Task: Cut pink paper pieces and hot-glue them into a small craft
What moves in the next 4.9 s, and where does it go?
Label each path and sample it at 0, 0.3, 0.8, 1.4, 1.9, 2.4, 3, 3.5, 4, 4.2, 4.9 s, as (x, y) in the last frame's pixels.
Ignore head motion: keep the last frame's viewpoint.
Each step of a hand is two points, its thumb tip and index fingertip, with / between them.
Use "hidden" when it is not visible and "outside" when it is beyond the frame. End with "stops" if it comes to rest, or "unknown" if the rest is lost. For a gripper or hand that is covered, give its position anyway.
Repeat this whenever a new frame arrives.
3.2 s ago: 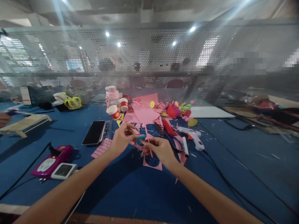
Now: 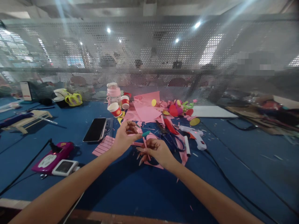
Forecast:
thin pink stick: (145, 145) (145, 146) (144, 150) (144, 152) (143, 152) (143, 151) (142, 147) (143, 145) (146, 139) (146, 139) (150, 138)
long pink paper strip: (138, 144) (137, 143) (134, 146) (133, 149) (134, 148) (134, 148) (134, 147) (134, 146) (137, 142) (138, 142) (141, 128)
left hand: (143, 134)/(136, 126) (144, 138)/(138, 121) (143, 144)/(144, 122) (142, 147)/(146, 126) (142, 145)/(145, 128) (143, 145)/(145, 130) (141, 140)/(142, 127) (141, 137)/(140, 125) (140, 130)/(136, 133) (140, 130)/(137, 132) (137, 131)/(137, 121)
right hand: (140, 150)/(143, 149) (140, 149)/(142, 150) (140, 153)/(142, 157) (141, 155)/(143, 157) (140, 157)/(143, 158) (140, 156)/(142, 160) (139, 152)/(140, 156) (141, 149)/(143, 154) (145, 143)/(143, 148) (146, 142)/(143, 148) (146, 138)/(144, 144)

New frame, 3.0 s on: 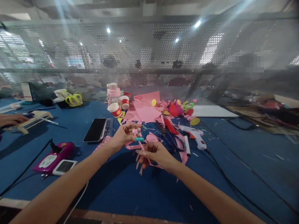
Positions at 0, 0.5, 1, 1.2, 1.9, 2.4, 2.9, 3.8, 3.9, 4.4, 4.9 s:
thin pink stick: (142, 147) (142, 145) (146, 139) (146, 139) (149, 138) (147, 138) (145, 138) (146, 138) (146, 138) (146, 139) (146, 144)
long pink paper strip: (134, 147) (134, 146) (137, 142) (137, 142) (141, 128) (141, 129) (151, 128) (157, 130) (156, 130) (156, 138) (159, 139)
left hand: (141, 140)/(141, 127) (141, 137)/(140, 125) (139, 130)/(136, 133) (140, 130)/(136, 133) (137, 131)/(137, 121) (138, 132)/(139, 128) (143, 135)/(142, 125) (143, 132)/(142, 126) (142, 132)/(142, 126) (142, 132)/(143, 127) (145, 138)/(146, 127)
right hand: (139, 152)/(140, 156) (140, 149)/(143, 154) (145, 143)/(143, 148) (145, 142)/(143, 148) (146, 138)/(144, 144) (144, 140)/(144, 145) (143, 141)/(141, 146) (144, 139)/(140, 143) (144, 140)/(140, 143) (142, 141)/(136, 139) (141, 142)/(138, 143)

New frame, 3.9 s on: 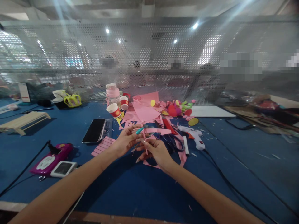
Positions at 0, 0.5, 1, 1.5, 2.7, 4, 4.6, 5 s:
thin pink stick: (144, 138) (145, 140) (145, 144) (145, 141) (139, 144) (146, 137) (146, 141) (145, 142)
long pink paper strip: (155, 131) (154, 138) (158, 139) (159, 138) (134, 144) (127, 144) (129, 151) (132, 149)
left hand: (141, 133)/(141, 126) (141, 132)/(142, 128) (144, 139)/(145, 127) (141, 134)/(140, 125) (139, 132)/(137, 124) (140, 138)/(144, 125) (142, 133)/(143, 129) (141, 134)/(146, 130)
right hand: (143, 140)/(139, 143) (141, 141)/(135, 140) (140, 143)/(137, 144) (147, 138)/(149, 134) (144, 144)/(139, 145) (144, 140)/(144, 143) (141, 143)/(139, 144) (141, 144)/(138, 145)

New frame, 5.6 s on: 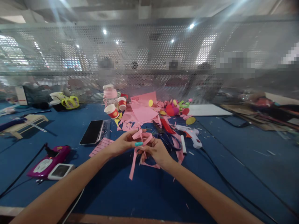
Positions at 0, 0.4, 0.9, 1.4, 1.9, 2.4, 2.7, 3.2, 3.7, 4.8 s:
thin pink stick: (143, 142) (146, 142) (150, 139) (150, 141) (150, 142) (144, 148) (144, 146) stops
long pink paper strip: (135, 156) (139, 152) (136, 148) (132, 152) (136, 159) (135, 161) (136, 160) (128, 158) (140, 133) (136, 135)
left hand: (142, 145)/(146, 130) (138, 133)/(142, 133) (143, 145)/(140, 146) (138, 146)/(134, 147) (140, 145)/(142, 137) (143, 139)/(142, 143) (142, 139)/(142, 142) (140, 138)/(141, 140) (135, 135)/(138, 138) (141, 137)/(136, 139)
right hand: (138, 147)/(138, 147) (142, 141)/(144, 142) (146, 136)/(149, 139) (147, 136)/(149, 141) (146, 138)/(149, 143) (137, 147)/(143, 148) (139, 147)/(142, 145) stops

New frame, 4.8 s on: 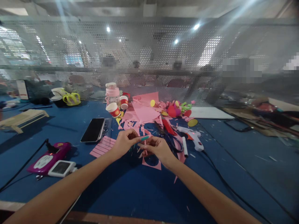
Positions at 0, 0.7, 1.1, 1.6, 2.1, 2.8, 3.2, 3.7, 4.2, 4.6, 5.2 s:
left hand: (143, 138)/(138, 139) (143, 135)/(139, 128) (142, 136)/(139, 126) (143, 135)/(139, 126) (144, 136)/(141, 128) (143, 137)/(137, 130) (143, 137)/(137, 130) (144, 138)/(140, 125) (143, 139)/(140, 126) (143, 138)/(140, 126) (144, 141)/(140, 129)
right hand: (142, 146)/(145, 144) (140, 147)/(142, 147) (140, 146)/(142, 146) (141, 146)/(143, 145) (141, 146)/(145, 145) (141, 147)/(143, 145) (141, 146)/(141, 145) (141, 147)/(138, 145) (140, 148)/(138, 147) (141, 147)/(140, 146) (143, 144)/(142, 144)

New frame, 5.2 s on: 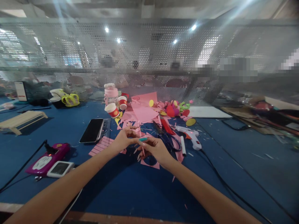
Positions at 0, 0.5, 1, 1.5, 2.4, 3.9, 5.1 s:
thin pink stick: (143, 148) (141, 149) (141, 149) (145, 147) (144, 142) (142, 142) (142, 138)
long pink paper strip: (139, 134) (140, 136) (141, 138) (140, 138) (139, 134) (135, 144) (135, 143)
left hand: (142, 140)/(138, 129) (142, 140)/(138, 129) (141, 143)/(140, 128) (143, 140)/(139, 127) (140, 136)/(137, 124) (138, 131)/(135, 125) (137, 129)/(136, 125)
right hand: (141, 143)/(140, 144) (139, 143)/(138, 144) (139, 144)/(139, 145) (143, 138)/(141, 147) stops

